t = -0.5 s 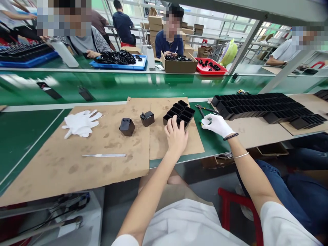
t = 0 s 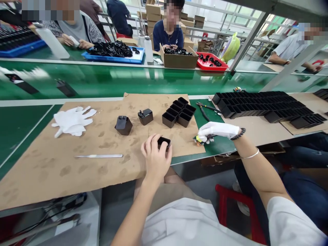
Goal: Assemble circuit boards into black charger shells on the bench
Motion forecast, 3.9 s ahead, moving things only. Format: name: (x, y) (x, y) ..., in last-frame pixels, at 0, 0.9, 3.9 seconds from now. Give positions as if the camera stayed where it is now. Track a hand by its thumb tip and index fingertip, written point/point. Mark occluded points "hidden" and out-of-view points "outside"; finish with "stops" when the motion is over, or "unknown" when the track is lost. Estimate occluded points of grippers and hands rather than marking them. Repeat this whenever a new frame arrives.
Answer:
black charger shell: (164, 143) (166, 152) (167, 170)
left hand: (169, 145)/(168, 146) (176, 158)/(165, 142) (182, 191)/(172, 156)
right hand: (197, 135)/(205, 139) (203, 131)/(197, 130) unknown

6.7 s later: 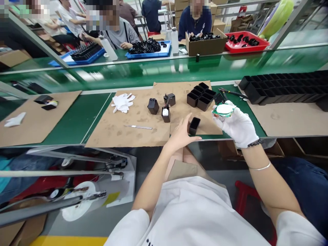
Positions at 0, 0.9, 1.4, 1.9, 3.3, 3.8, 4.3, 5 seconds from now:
black charger shell: (194, 126) (195, 119) (203, 124) (199, 131) (199, 136) (200, 137) (199, 136) (194, 124)
green circuit board with plug cap: (223, 110) (227, 124) (220, 110) (208, 122) (205, 132) (206, 131) (207, 130) (198, 121)
left hand: (200, 138)/(192, 113) (201, 131)/(190, 109) (208, 135)/(207, 116) (205, 136)/(211, 119) (203, 140)/(211, 126) (207, 141)/(212, 127) (208, 142)/(212, 125) (200, 134)/(201, 119)
right hand: (229, 105)/(221, 103) (233, 128)/(229, 122) (215, 132)/(228, 121) (205, 143)/(213, 136) (208, 152)/(212, 141) unknown

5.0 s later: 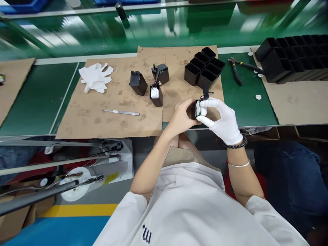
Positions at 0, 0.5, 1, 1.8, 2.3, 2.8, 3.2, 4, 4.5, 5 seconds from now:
black charger shell: (194, 110) (194, 105) (197, 113) (200, 110) (198, 111) (210, 104) (213, 101) (204, 100) (211, 103) (229, 99)
left hand: (199, 122)/(202, 103) (201, 117)/(197, 98) (202, 127)/(202, 106) (209, 120)/(200, 108) (207, 120)/(200, 109) (187, 117)/(186, 111) (187, 116)/(189, 112) (201, 106)/(203, 104) (197, 103)/(196, 104) (195, 106)/(197, 106)
right hand: (198, 115)/(199, 105) (204, 112)/(211, 89) (209, 97)/(212, 94) (205, 106)/(220, 110) (198, 118)/(201, 110) (209, 119)/(210, 107) (209, 113)/(212, 103) (200, 113)/(199, 109) (206, 108)/(212, 106) (233, 97)/(231, 92)

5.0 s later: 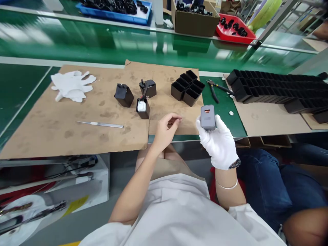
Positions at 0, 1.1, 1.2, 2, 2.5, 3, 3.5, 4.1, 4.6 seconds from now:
black charger shell: (143, 109) (143, 109) (143, 109) (161, 121) (171, 124) (174, 125) (176, 126) (175, 121) (184, 112)
green circuit board with plug cap: (141, 105) (141, 105) (141, 105) (163, 119) (173, 121) hidden hidden hidden hidden
black charger shell: (208, 117) (174, 54) (169, 50) (146, 35) stops
left hand: (180, 120)/(182, 120) (183, 128)/(187, 131) (179, 128)/(184, 130) (172, 128)/(161, 110) (179, 130)/(174, 113) (178, 128)/(175, 115) (178, 127)/(174, 114) (175, 130)/(167, 111) (164, 122)/(159, 113)
right hand: (211, 114)/(209, 110) (177, 49)/(181, 41) (173, 50)/(176, 37) (163, 108)/(155, 106) (177, 130)/(172, 129) (173, 129)/(175, 118) (172, 125)/(173, 119) (175, 123)/(176, 118) (181, 117)/(183, 113)

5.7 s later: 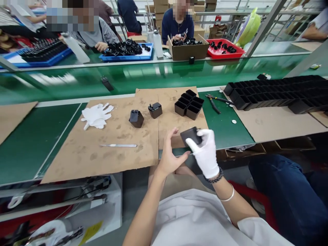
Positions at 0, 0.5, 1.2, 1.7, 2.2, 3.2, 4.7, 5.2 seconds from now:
black charger shell: (190, 137) (169, 149) (177, 145) (161, 153) (153, 159) (115, 200) (113, 139) (175, 114)
green circuit board with plug cap: hidden (172, 145) (177, 141) (167, 143) (161, 146) hidden outside outside
black and yellow pliers: (215, 102) (215, 102) (213, 100) (216, 141) (192, 172) hidden hidden (219, 114)
left hand: (187, 149)/(176, 130) (168, 135)/(171, 134) (186, 151)/(175, 132) (174, 150)/(162, 141) (160, 155)/(150, 144) (106, 206)/(99, 201) (130, 138)/(118, 132) (185, 124)/(176, 112)
right hand: (187, 140)/(196, 135) (211, 111)/(217, 99) (212, 108)/(214, 103) (230, 142)/(199, 145) (190, 189)/(176, 164) unknown

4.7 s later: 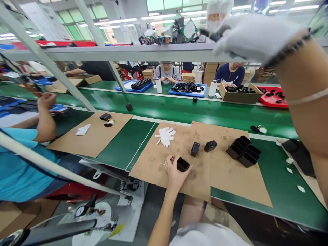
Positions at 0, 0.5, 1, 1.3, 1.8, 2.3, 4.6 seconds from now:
black charger shell: (182, 165) (233, 161) (234, 164) stops
black and yellow pliers: (211, 34) (295, 191) (267, 198) (248, 183) (258, 200) (252, 198) (277, 168)
black charger shell: (211, 146) (211, 146) (215, 148) (235, 168) (237, 179) (232, 184) (197, 172)
green circuit board with plug cap: hidden hidden hidden (228, 163) (231, 173) (230, 178) (212, 148)
left hand: (190, 166)/(182, 158) (240, 173)/(232, 157) (221, 153)/(219, 146) (250, 182)/(243, 172) (257, 201)/(252, 187) (249, 206)/(244, 181) (199, 122)/(194, 120)
right hand: (232, 24)/(220, 61) (298, 199)/(291, 183) (280, 213)/(270, 190) (276, 205)/(256, 181) (294, 223)/(265, 197) (284, 215)/(254, 191) unknown

